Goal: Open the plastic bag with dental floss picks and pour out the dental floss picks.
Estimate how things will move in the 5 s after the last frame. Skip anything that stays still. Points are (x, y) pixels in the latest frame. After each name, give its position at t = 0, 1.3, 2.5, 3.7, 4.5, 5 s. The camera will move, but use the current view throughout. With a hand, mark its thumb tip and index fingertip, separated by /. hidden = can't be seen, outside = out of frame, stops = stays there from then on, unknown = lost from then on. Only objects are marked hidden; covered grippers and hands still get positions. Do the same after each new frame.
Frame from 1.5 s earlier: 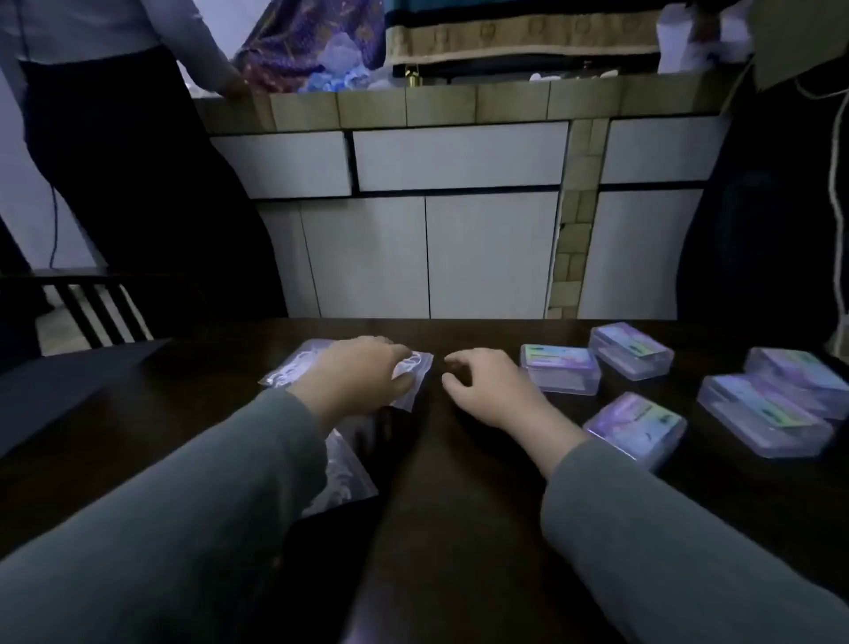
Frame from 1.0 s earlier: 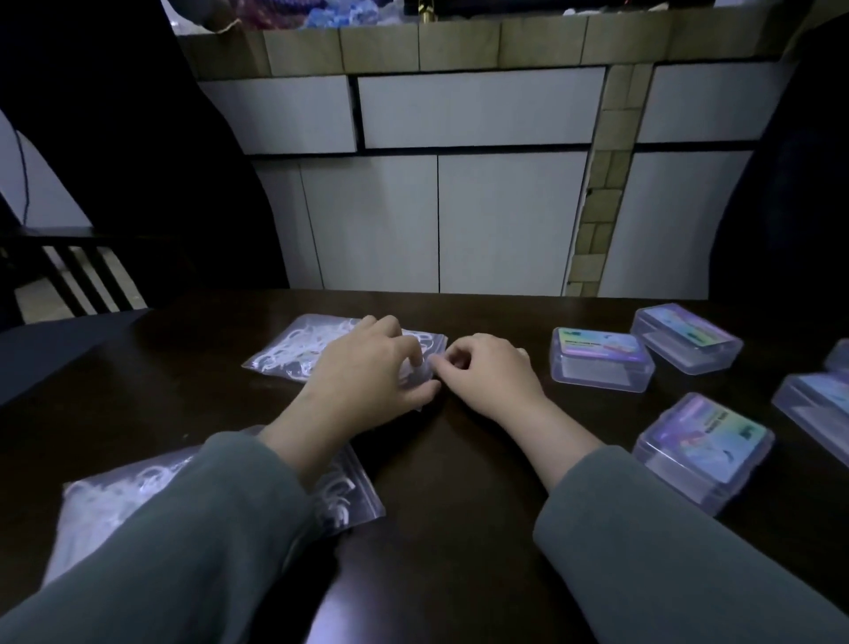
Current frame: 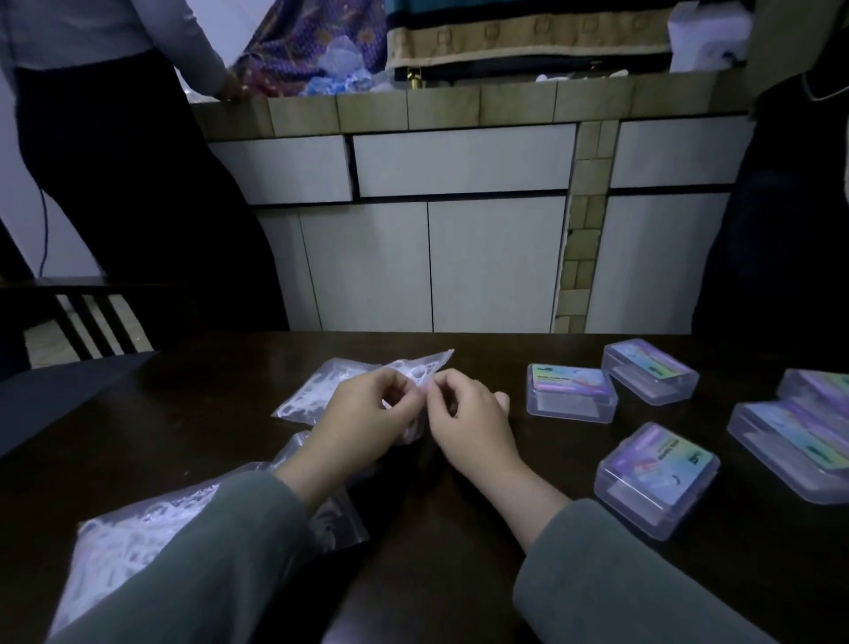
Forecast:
clear zip plastic bag: (361, 385) (392, 396) (407, 409) (346, 368) (342, 375) (337, 367)
heap of white floss picks: (348, 388) (399, 395) (407, 412) (360, 394) (357, 402) (352, 394)
left hand: (420, 385)/(418, 401) (385, 366)/(372, 377) (350, 382)/(336, 392) (293, 285)/(284, 286) (272, 286)/(270, 289) (279, 279)/(276, 283)
right hand: (430, 378)/(423, 392) (449, 387)/(458, 407) (484, 373)/(481, 380) (425, 390)/(428, 403) (426, 399)/(420, 381) (371, 419)/(391, 400)

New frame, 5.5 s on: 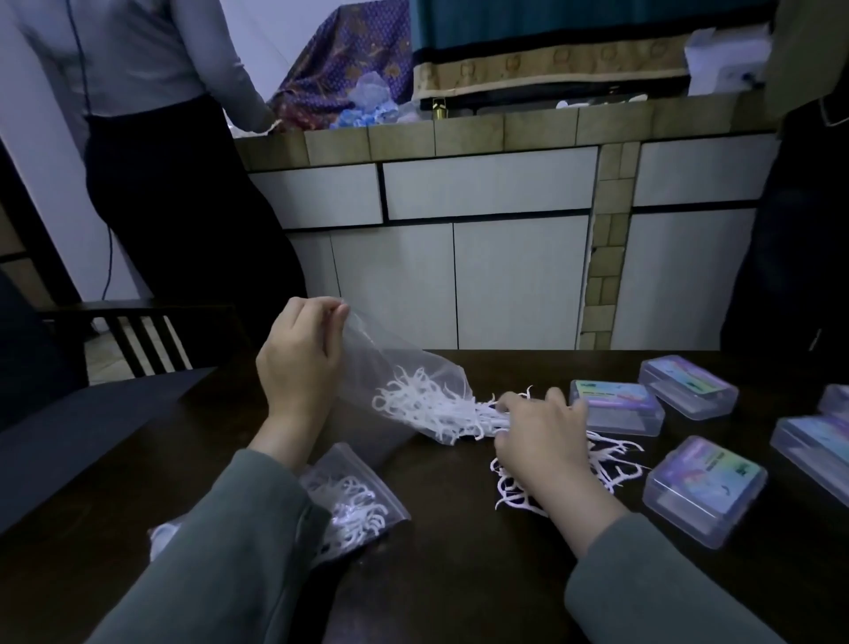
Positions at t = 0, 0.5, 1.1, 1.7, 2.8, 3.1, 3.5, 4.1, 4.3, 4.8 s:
clear zip plastic bag: (395, 377) (397, 371) (388, 361) (362, 384) (363, 371) (403, 367) (402, 396) (357, 418) (363, 422) (342, 433)
heap of white floss picks: (458, 417) (549, 448) (565, 450) (565, 449) (572, 455) (558, 454) stops
left hand: (339, 307)/(335, 307) (354, 303)/(347, 298) (356, 280)/(345, 275) (297, 324)/(298, 318) (290, 308)/(289, 306) (320, 301)/(323, 302) (339, 344)/(340, 369) (323, 393)/(313, 365) (340, 420)/(344, 393) (323, 437)/(321, 412)
right hand: (498, 420)/(494, 391) (474, 388)/(470, 403) (456, 400)/(452, 412) (420, 420)/(433, 409) (435, 392)/(425, 392) (464, 358)/(459, 360) (468, 363)/(461, 377) (374, 397)/(376, 373) (344, 430)/(345, 413) (335, 455)/(342, 421)

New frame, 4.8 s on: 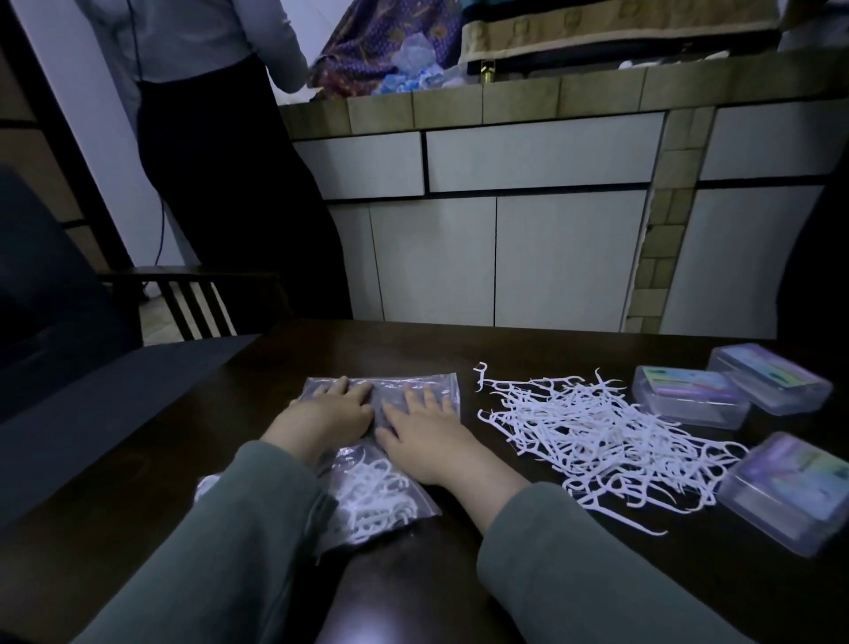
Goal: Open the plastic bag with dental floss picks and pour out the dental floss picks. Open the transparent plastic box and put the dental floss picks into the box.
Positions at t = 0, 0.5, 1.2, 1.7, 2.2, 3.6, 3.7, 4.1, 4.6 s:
clear zip plastic bag: (381, 405) (343, 392) stops
transparent plastic box with label: (789, 491) (789, 491) (779, 484) (798, 493) (781, 498) (812, 482) (817, 483) (846, 472) (846, 472)
left hand: (366, 407)/(363, 383) (505, 365)/(508, 358) outside/(804, 468) outside/(784, 440) outside/(784, 447) (779, 429)/(743, 380) (778, 429)/(741, 381) (701, 398)/(690, 368) (516, 366)/(510, 359)
right hand: (380, 425)/(387, 392) (528, 414)/(518, 388) (823, 531)/(810, 426) outside/(837, 446) (832, 558)/(813, 458) outside outside (761, 499)/(749, 432) (566, 378)/(575, 368)

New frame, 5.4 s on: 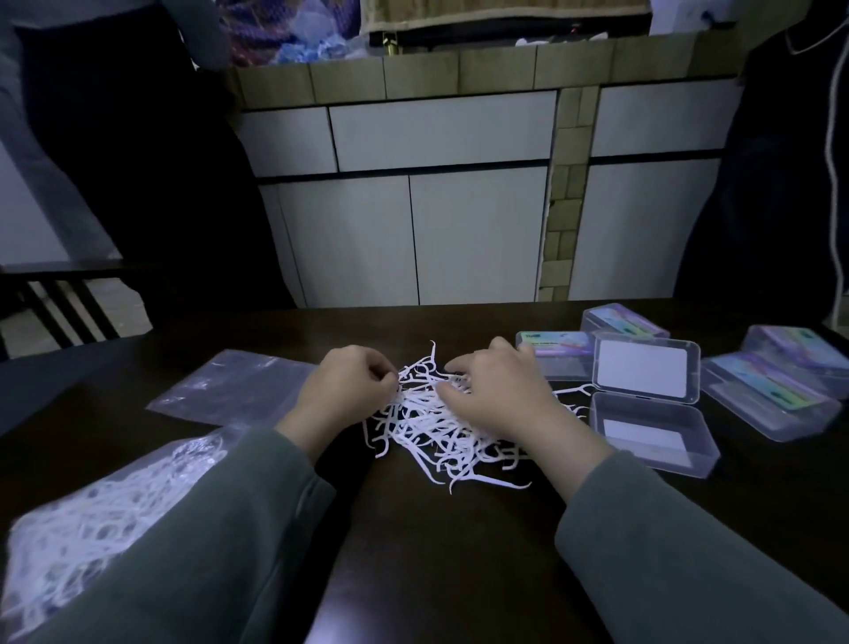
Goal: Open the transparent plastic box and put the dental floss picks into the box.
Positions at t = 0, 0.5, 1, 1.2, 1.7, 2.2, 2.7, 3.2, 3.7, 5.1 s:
heap of white floss picks: (438, 422) (452, 425) (466, 437) (474, 437) (483, 439) (472, 440) (503, 439) stops
transparent plastic box with label: (649, 412) (649, 412) (649, 412) (649, 412) (649, 412) (649, 412) (649, 412) (649, 412) (649, 412) (665, 419)
small bunch of white floss picks: hidden hidden hidden hidden hidden (432, 368) (431, 343) (452, 330) (589, 303) (644, 418)
small bunch of white floss picks: hidden hidden hidden hidden hidden hidden (509, 355) (562, 323) (660, 376) (649, 443)
left hand: (393, 368)/(399, 374) (430, 375)/(430, 378) (450, 394)/(448, 378) (453, 441)/(453, 385) (450, 409)/(445, 395) (428, 375)/(428, 375) (426, 343)/(430, 342) (449, 324)/(447, 337) (591, 300)/(593, 307) (637, 408)/(639, 378)
right hand: (435, 373)/(445, 359) (480, 362)/(472, 378) (469, 376)/(470, 383) (475, 426)/(481, 371) (498, 426)/(483, 368) (499, 408)/(500, 387) (511, 353)/(519, 342) (554, 333)/(551, 325) (659, 371)/(650, 362) (653, 449)/(668, 382)

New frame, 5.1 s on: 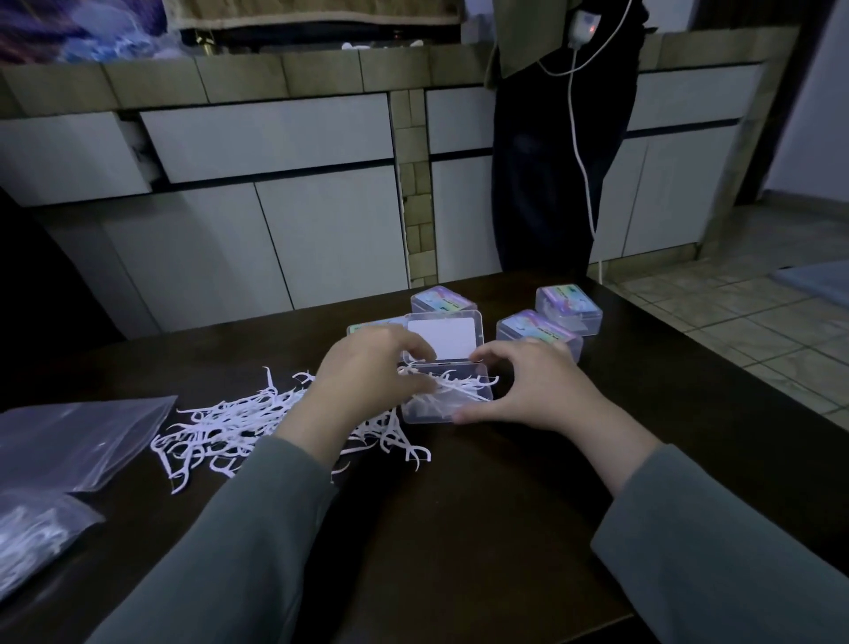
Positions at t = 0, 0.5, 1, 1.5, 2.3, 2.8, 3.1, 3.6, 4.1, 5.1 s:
small bunch of white floss picks: (444, 382) (446, 389) (454, 398) (441, 395) (441, 395) (442, 394) (442, 393) (442, 392) (451, 390) (440, 389)
left hand: (436, 375)/(438, 349) (428, 380)/(429, 374) (459, 385)/(464, 381) (437, 394)/(433, 388) (463, 356)/(464, 365) (464, 377)/(458, 358) (461, 396)/(474, 388) (413, 386)/(438, 393) (445, 391)/(451, 386) (187, 428)/(199, 385)
right hand: (446, 407)/(465, 347) (444, 406)/(462, 348) (441, 408)/(458, 350) (440, 409)/(456, 348) (437, 408)/(457, 347) (438, 407)/(454, 347) (438, 408)/(455, 349) (436, 408)/(456, 349) (445, 405)/(466, 345) (252, 375)/(276, 355)

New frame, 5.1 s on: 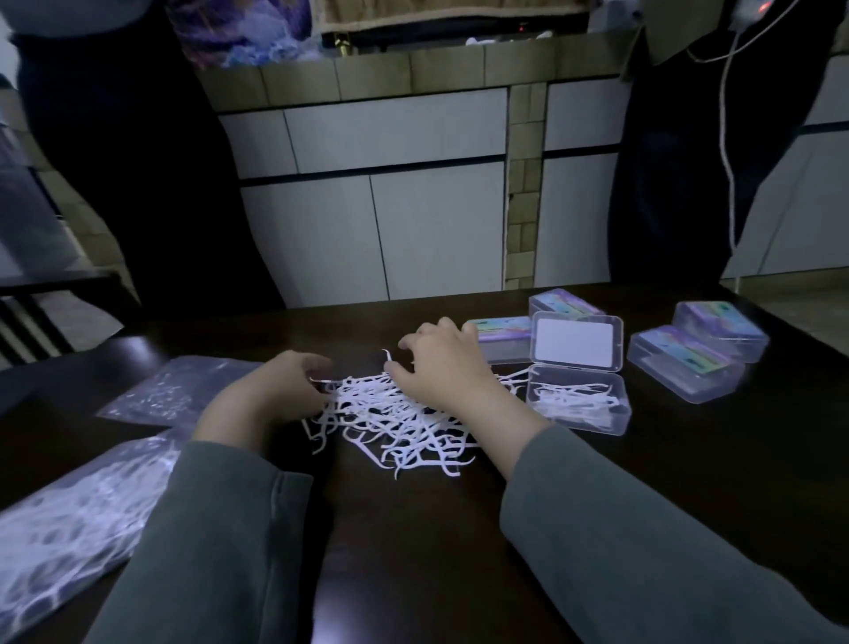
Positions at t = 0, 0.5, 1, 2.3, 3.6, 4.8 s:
heap of white floss picks: (395, 418) (395, 425) (412, 425) (444, 420) stops
small bunch of white floss picks: hidden hidden hidden (379, 324) (534, 302) (587, 389)
small bunch of white floss picks: hidden hidden hidden (469, 315) (580, 394) (589, 402)
left hand: (323, 396)/(332, 359) (345, 407)/(369, 384) (370, 417)/(395, 384) (373, 321)/(378, 321) (535, 300)/(543, 299) (590, 385)/(576, 352)
right hand: (383, 357)/(400, 341) (385, 384)/(389, 372) (413, 408)/(425, 369) (484, 319)/(489, 325) (587, 373)/(590, 363) (584, 415)/(599, 353)

